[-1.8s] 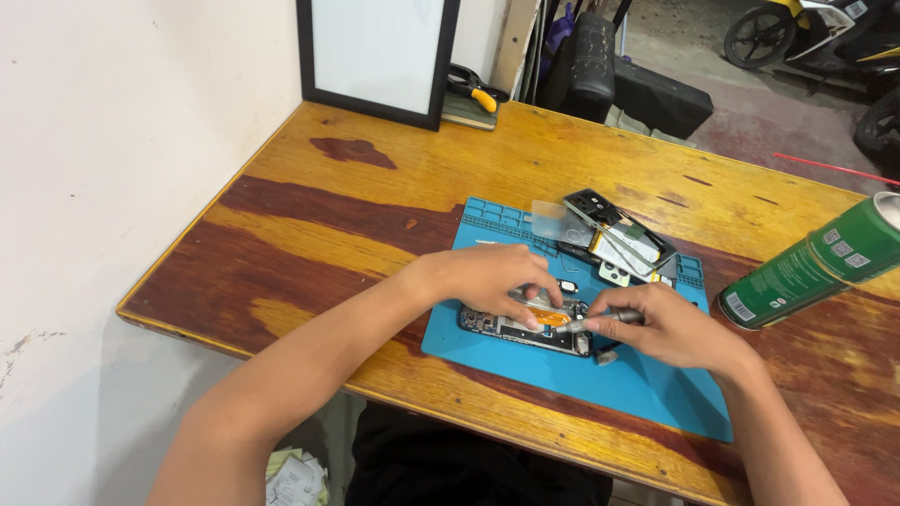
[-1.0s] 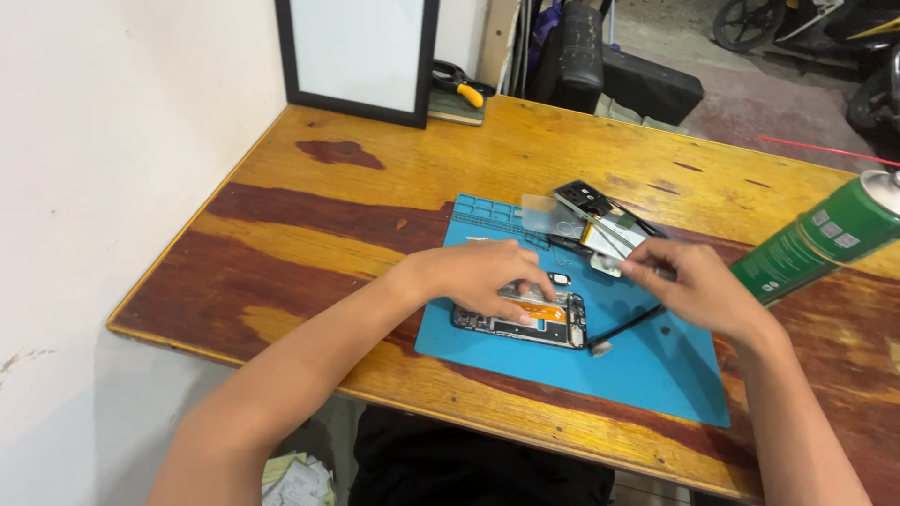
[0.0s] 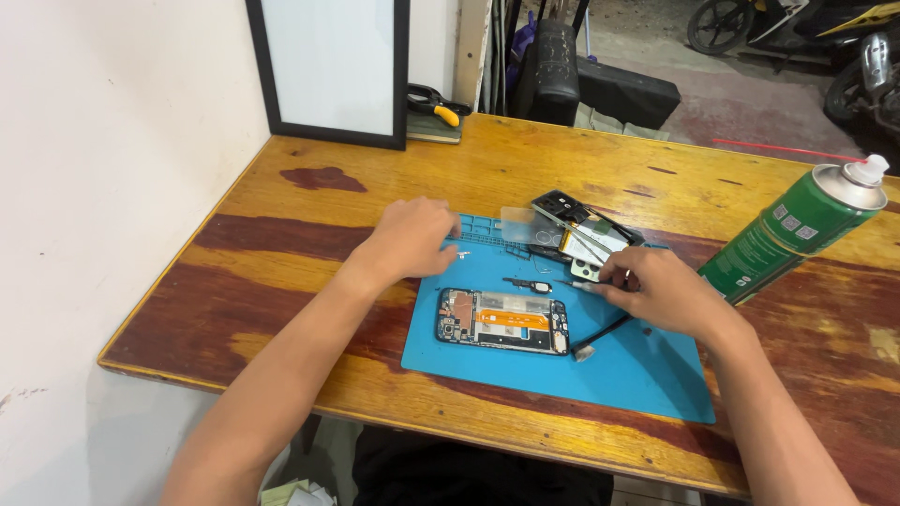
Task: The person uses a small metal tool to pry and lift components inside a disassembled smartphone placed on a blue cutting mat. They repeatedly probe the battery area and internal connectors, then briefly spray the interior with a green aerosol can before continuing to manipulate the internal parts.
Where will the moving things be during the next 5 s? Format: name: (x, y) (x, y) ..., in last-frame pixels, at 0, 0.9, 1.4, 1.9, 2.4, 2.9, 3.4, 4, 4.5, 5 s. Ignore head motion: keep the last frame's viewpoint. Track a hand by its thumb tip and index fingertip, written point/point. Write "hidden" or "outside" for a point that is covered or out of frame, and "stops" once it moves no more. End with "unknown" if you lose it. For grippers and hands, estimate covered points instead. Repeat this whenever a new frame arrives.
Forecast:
left hand: (449, 251)/(452, 236) (456, 246)/(461, 246) (456, 262)/(454, 254) (477, 257)/(480, 244) (517, 278)/(519, 251) (520, 284)/(516, 278) (505, 283)/(497, 263) (483, 330)/(501, 234) (483, 330)/(498, 242) (484, 329)/(498, 248)
right hand: (603, 291)/(607, 280) (544, 266)/(545, 254) (545, 281)/(544, 267) (556, 274)/(554, 269) (549, 288)/(549, 280) (532, 288)/(530, 275) (524, 302)/(511, 287) (498, 333)/(487, 326) (501, 329)/(490, 324) (511, 331)/(494, 325)

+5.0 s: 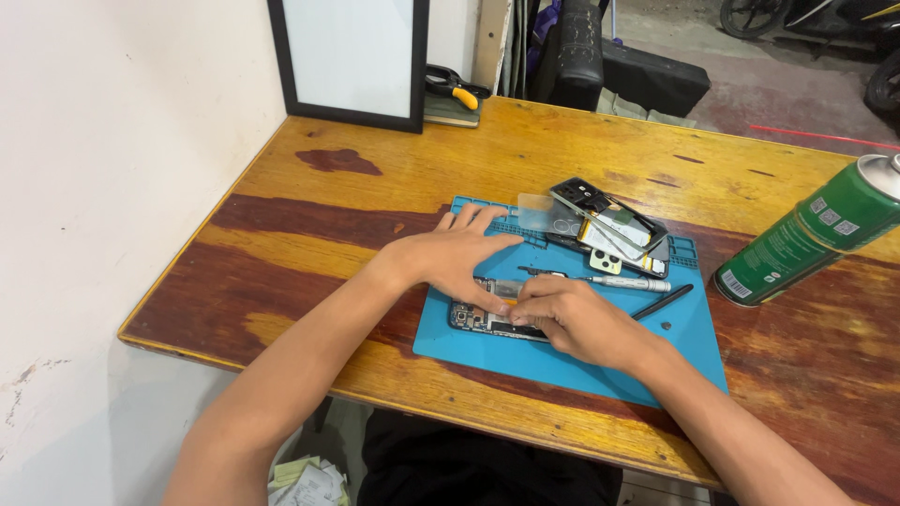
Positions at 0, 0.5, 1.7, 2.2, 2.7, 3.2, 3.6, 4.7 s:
right hand: (527, 325)/(510, 318) (523, 322)/(507, 316) (524, 323)/(505, 315) (525, 326)/(504, 319) (527, 325)/(511, 318) (624, 267)/(606, 262) (647, 285)/(627, 248) (576, 359)/(576, 272)

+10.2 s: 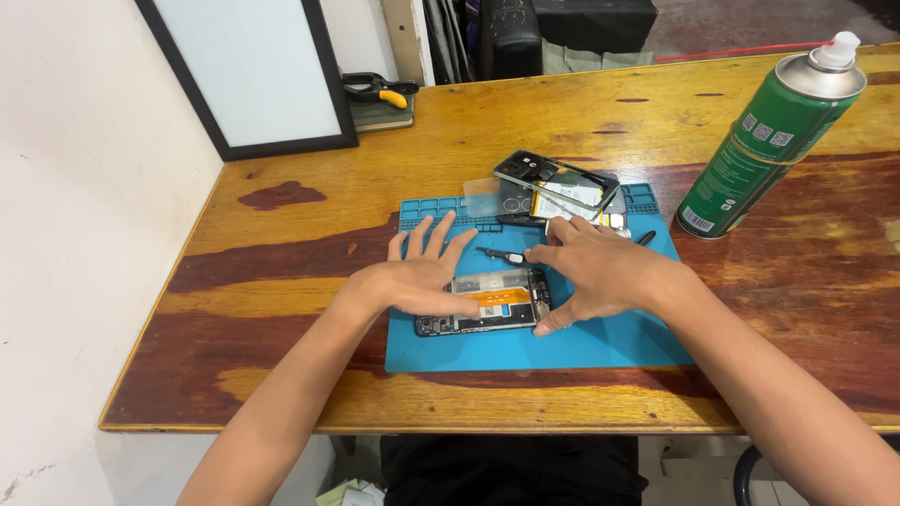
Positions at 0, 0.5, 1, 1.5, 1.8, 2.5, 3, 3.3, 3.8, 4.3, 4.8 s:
black cleaning brush: (645, 238) (645, 238) (645, 238) (645, 238) (645, 238) (645, 238) (645, 238) (591, 293) (556, 303) (510, 314) (511, 312)
left hand: (479, 319)/(468, 232) (472, 322)/(468, 232) (476, 325)/(468, 231) (476, 322)/(469, 232) (477, 321)/(468, 232) (475, 321)/(467, 231) (473, 304)/(462, 234) (470, 254)/(472, 228) (485, 299)/(482, 261) (484, 313)/(486, 242) (486, 312)/(492, 244)
right hand: (545, 345)/(527, 253) (544, 344)/(528, 252) (544, 344)/(528, 252) (545, 345)/(529, 253) (545, 344)/(527, 251) (543, 344)/(528, 252) (567, 315)/(590, 280) (598, 307)/(598, 293) (565, 303)/(562, 305) (528, 308)/(547, 326) (522, 308)/(538, 319)

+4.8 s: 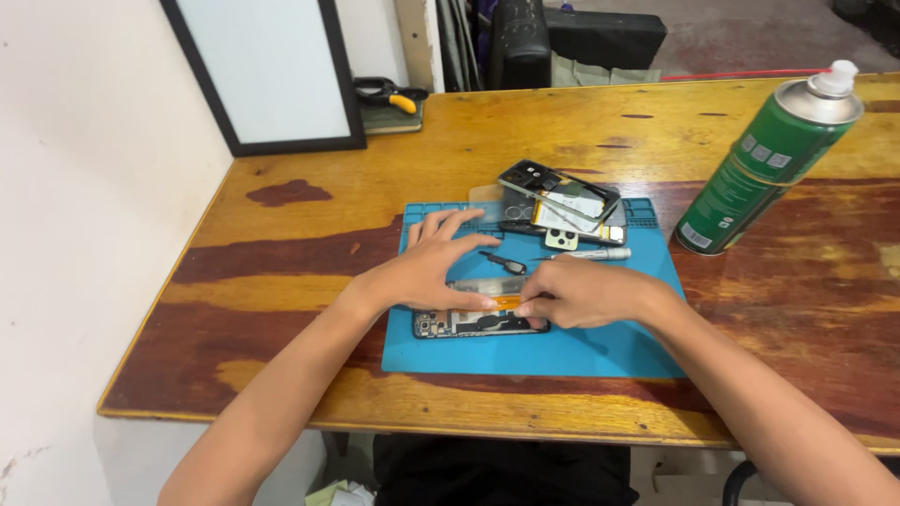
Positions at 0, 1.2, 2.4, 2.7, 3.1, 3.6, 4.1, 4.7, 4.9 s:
silver precision screwdriver: (595, 254) (595, 254) (595, 254) (595, 254) (595, 254) (595, 254) (595, 254) (545, 269) (547, 271)
black cleaning brush: (512, 316) (482, 319) (472, 327) (510, 320) (508, 321) (520, 322) (586, 260) (622, 311) (622, 311)
right hand: (522, 313)/(537, 325) (499, 321)/(506, 330) (486, 320)/(492, 322) (520, 317)/(541, 325) (524, 313)/(544, 325) (526, 318)/(548, 327) (582, 271)/(603, 272) (581, 270)/(579, 247) (587, 272)/(583, 256)

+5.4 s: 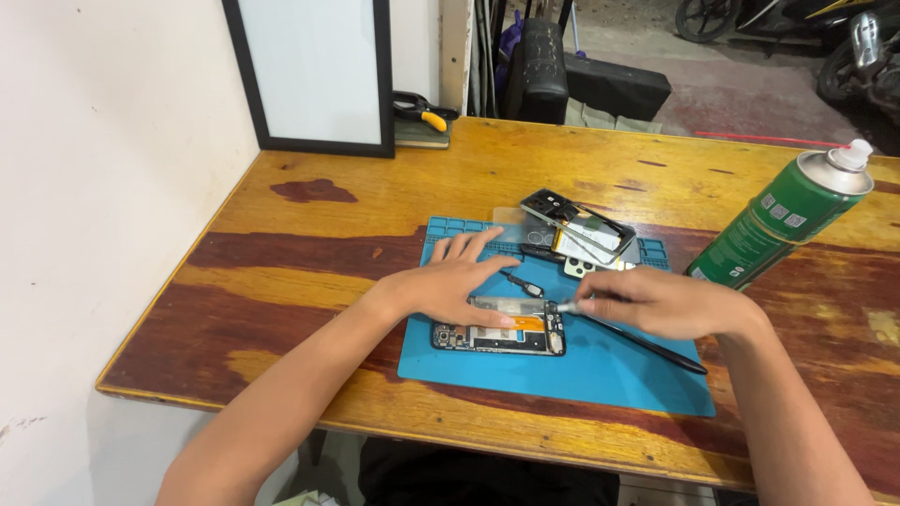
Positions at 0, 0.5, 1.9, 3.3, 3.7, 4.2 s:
silver precision screwdriver: (571, 306) (559, 330) (562, 314) (587, 279) hidden hidden
right hand: (587, 306)/(582, 313) (562, 335)/(536, 330) (560, 321)/(547, 313) (599, 288)/(592, 272) (596, 307)/(593, 300) (579, 305)/(586, 295)

